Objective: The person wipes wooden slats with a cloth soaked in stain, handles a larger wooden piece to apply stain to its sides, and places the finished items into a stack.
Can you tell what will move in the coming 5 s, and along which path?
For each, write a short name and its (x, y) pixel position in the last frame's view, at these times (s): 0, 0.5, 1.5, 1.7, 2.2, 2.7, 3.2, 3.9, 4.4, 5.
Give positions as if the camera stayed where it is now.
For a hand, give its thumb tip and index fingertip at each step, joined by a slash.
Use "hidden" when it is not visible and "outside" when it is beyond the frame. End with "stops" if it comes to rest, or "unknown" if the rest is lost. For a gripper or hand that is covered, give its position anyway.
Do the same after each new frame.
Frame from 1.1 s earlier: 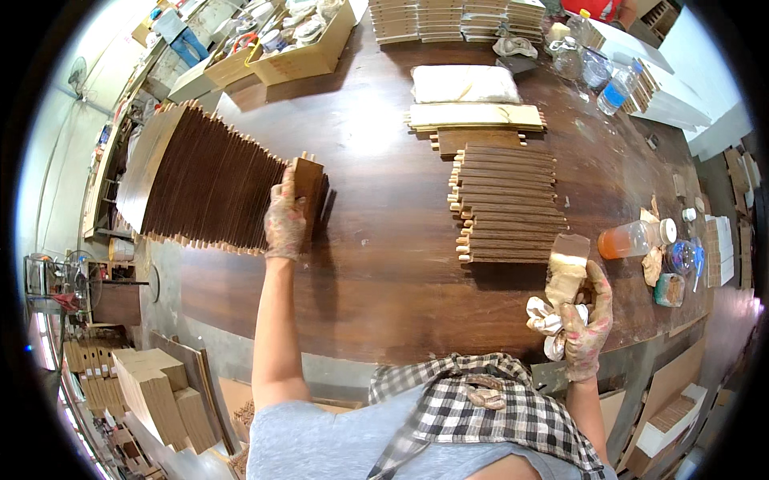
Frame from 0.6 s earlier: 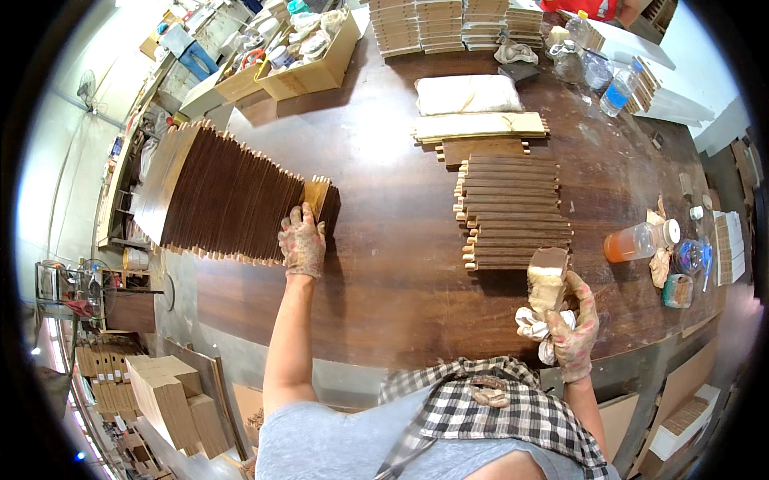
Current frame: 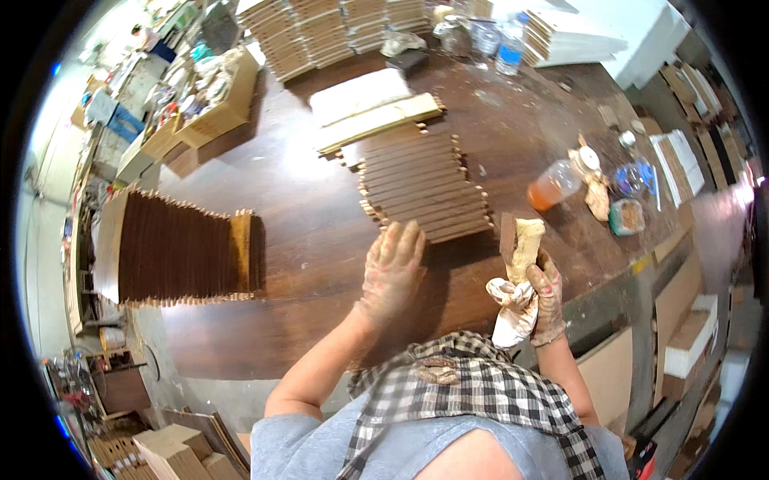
brown wooden slat with dowels: (443, 232) (443, 259) (435, 276) (444, 272) (416, 243) (415, 239) (447, 230) (439, 236) (406, 245) (404, 243)
taped brush and white cloth bunch: (518, 276) (536, 298) (508, 301) (501, 287) (475, 316) (456, 317) (445, 282) (403, 302) (471, 301) (450, 311)
left hand: (416, 268)/(420, 234) (434, 304)/(444, 275) (440, 311)/(436, 257) (444, 310)/(439, 254) (387, 222)/(426, 219) (382, 220)/(427, 211) (462, 289)/(478, 252) (409, 240)/(450, 241) (358, 220)/(426, 210) (363, 217)/(426, 209)
right hand: (526, 266)/(524, 245) (552, 293)/(542, 269) (503, 314)/(516, 277) (500, 306)/(512, 268) (481, 340)/(487, 306) (471, 343)/(472, 313) (453, 303)/(514, 236) (409, 314)/(441, 256) (471, 326)/(480, 280) (470, 333)/(460, 303)

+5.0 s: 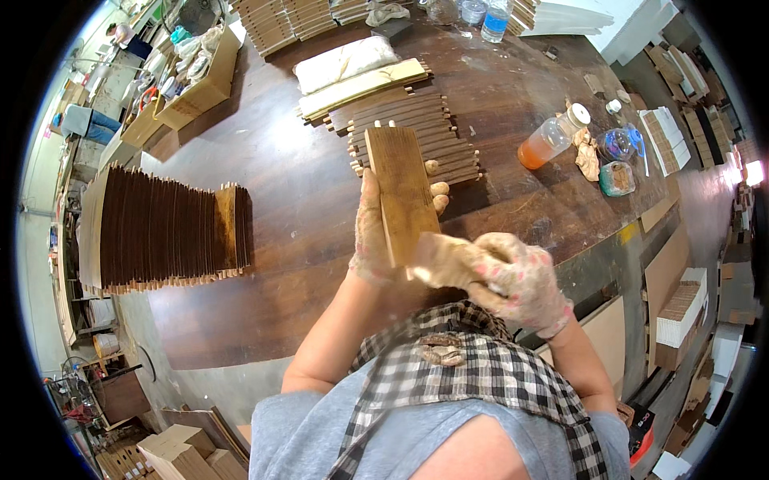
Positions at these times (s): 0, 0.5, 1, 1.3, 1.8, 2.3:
brown wooden slat with dowels: (402, 197) (433, 213) (422, 226) (462, 223) (454, 232) (384, 196)
taped brush and white cloth bunch: (455, 264) (490, 200) (531, 198) (416, 209) (469, 131) (503, 198)
left hand: (359, 170)/(424, 162) (413, 223)/(437, 198) (382, 207)/(451, 205) (425, 203)/(472, 208) (421, 186)/(468, 181) (359, 179)/(393, 163)
right hand: (477, 287)/(466, 254) (490, 213)/(505, 167) (532, 192)/(549, 151) (425, 225)/(467, 155) (449, 169)/(514, 100) (508, 221)/(529, 157)

